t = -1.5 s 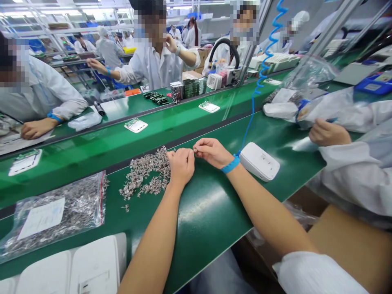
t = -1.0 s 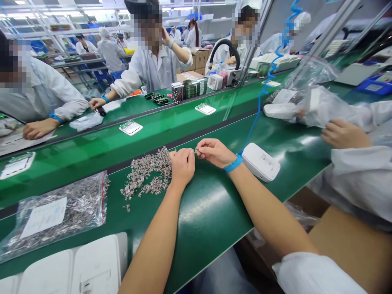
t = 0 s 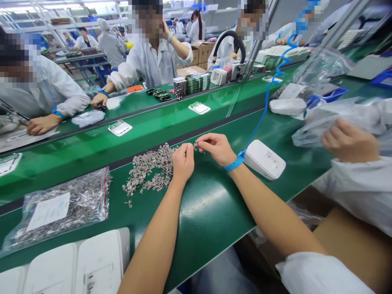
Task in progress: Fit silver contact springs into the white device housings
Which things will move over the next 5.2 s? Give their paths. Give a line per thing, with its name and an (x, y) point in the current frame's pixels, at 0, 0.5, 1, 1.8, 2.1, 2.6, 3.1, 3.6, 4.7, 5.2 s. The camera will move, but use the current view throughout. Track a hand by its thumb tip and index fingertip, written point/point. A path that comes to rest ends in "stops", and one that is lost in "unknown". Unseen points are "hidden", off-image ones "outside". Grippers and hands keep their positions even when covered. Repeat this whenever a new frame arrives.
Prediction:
white device housing: (265, 159) (265, 159) (265, 159) (269, 162) (261, 165) (237, 181) (237, 184) (234, 185) (205, 211) (165, 216)
white device housing: hidden (333, 126) (333, 126) (333, 126) (333, 126) (333, 126) (333, 126) (333, 126) (266, 149) (248, 185)
left hand: (190, 144)/(194, 151) (191, 146)/(193, 149) (194, 150)/(194, 156) (280, 191)/(281, 178) (269, 186)/(267, 183) (224, 178)/(220, 171) (224, 179)/(219, 176) (225, 175)/(224, 172) (190, 221)/(189, 220) (237, 190)/(230, 184)
right hand: (197, 144)/(196, 143) (200, 147)/(195, 147) (199, 145)/(201, 141) (299, 151)/(287, 156) (306, 172)/(311, 168) (236, 171)/(235, 174) (228, 172)/(229, 173) (235, 182)/(229, 178) (268, 159)/(267, 152) (225, 160)/(226, 160)

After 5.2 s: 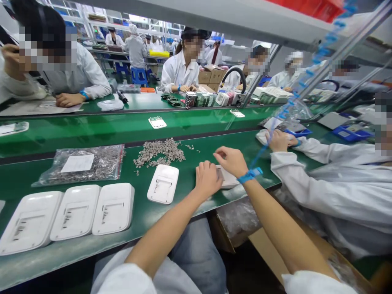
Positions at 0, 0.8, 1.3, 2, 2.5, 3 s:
left hand: (218, 176)/(214, 172) (209, 171)/(213, 165) (213, 171)/(214, 168) (215, 171)/(216, 169) (215, 172)/(215, 170) (212, 171)/(210, 170)
right hand: (214, 154)/(214, 155) (220, 172)/(220, 173) (217, 173)/(218, 173) (222, 174)/(217, 174) (222, 174)/(217, 175) (219, 135)/(217, 136)

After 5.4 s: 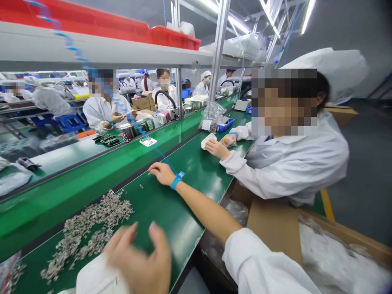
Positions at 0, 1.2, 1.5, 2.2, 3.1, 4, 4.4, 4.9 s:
white device housing: (209, 141) (209, 141) (209, 141) (209, 141) (209, 141) (188, 189) (189, 193) (187, 193)
right hand: (151, 172)/(150, 173) (156, 174)/(157, 173) (156, 173)/(157, 173) (155, 173)/(157, 169) (176, 163)/(173, 166) (187, 177)/(188, 177) (179, 179)/(179, 176) (175, 182)/(177, 176)

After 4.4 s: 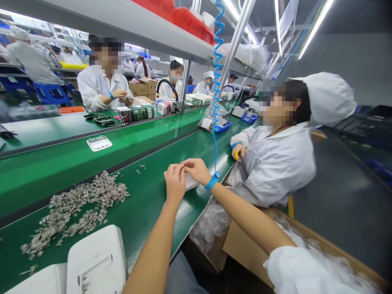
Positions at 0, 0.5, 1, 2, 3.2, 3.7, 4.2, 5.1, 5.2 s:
white device housing: (190, 180) (186, 182) (184, 182) (181, 184) (156, 234) (135, 248) (122, 260) stops
silver contact spring: hidden hidden hidden hidden hidden hidden (136, 174) (132, 180) (131, 180)
left hand: (182, 168)/(184, 166) (177, 169)/(181, 165) (173, 171)/(176, 169) (177, 176)/(177, 174) (148, 247)/(141, 243) (120, 269)/(99, 267) (117, 224)/(104, 213) (131, 182)/(133, 185) (132, 180)/(132, 185)
right hand: (181, 167)/(180, 165) (177, 169)/(179, 163) (183, 171)/(182, 173) (184, 179)/(180, 179) (157, 173)/(155, 172) (148, 168)/(145, 169) (139, 170)/(136, 169) (136, 176)/(133, 181) (137, 177)/(133, 183)

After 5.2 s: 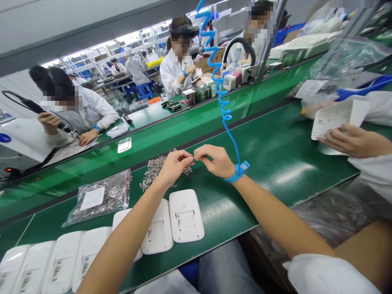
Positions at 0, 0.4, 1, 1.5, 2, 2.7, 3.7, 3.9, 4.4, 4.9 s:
white device housing: (339, 119) (339, 119) (339, 119) (339, 119) (339, 119) (339, 119) (339, 119) (339, 119) (339, 119) outside
silver contact spring: (194, 158) (193, 155) (196, 148) (194, 152) (196, 149) (198, 148) (200, 148) (205, 147) hidden hidden
left hand: (195, 158)/(195, 162) (194, 153)/(192, 155) (191, 155)/(192, 158) (192, 153)/(193, 156) (193, 151)/(193, 148) (195, 150)/(194, 152) (201, 150)/(199, 153) (202, 149)/(201, 153) (197, 152)/(199, 151) (266, 148)/(259, 153)
right hand: (199, 156)/(196, 161) (197, 156)/(197, 156) (198, 153)/(196, 149) (196, 153)/(197, 153) (197, 153)/(199, 149) (200, 148)/(202, 147) (202, 148)/(208, 147) (205, 148)/(207, 144) (210, 138)/(209, 139) (282, 143)/(274, 144)

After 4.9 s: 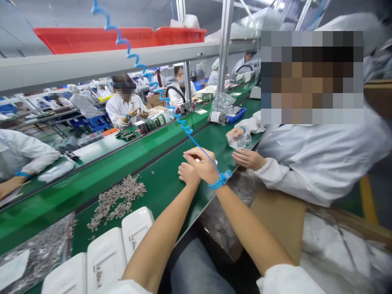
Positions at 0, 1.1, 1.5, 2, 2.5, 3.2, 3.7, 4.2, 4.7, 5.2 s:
white device housing: (202, 157) (193, 185) (187, 187) (187, 185) (178, 186) (182, 183) (186, 182) (178, 179) (170, 190) (157, 197)
left hand: (193, 159)/(192, 163) (189, 176)/(191, 171) (189, 176)/(190, 172) (189, 176)/(190, 172) (192, 177)/(193, 175) (192, 178)/(194, 175) (192, 178)/(194, 175) (184, 191)/(183, 188) (177, 214)/(177, 216) (158, 225)/(147, 217)
right hand: (185, 155)/(183, 156) (195, 171)/(192, 173) (194, 175)/(194, 177) (194, 177)/(194, 174) (197, 180)/(194, 178) (198, 179)/(194, 179) (198, 179)/(195, 178) (192, 160)/(188, 162) (182, 156)/(181, 157) (153, 175)/(152, 174)

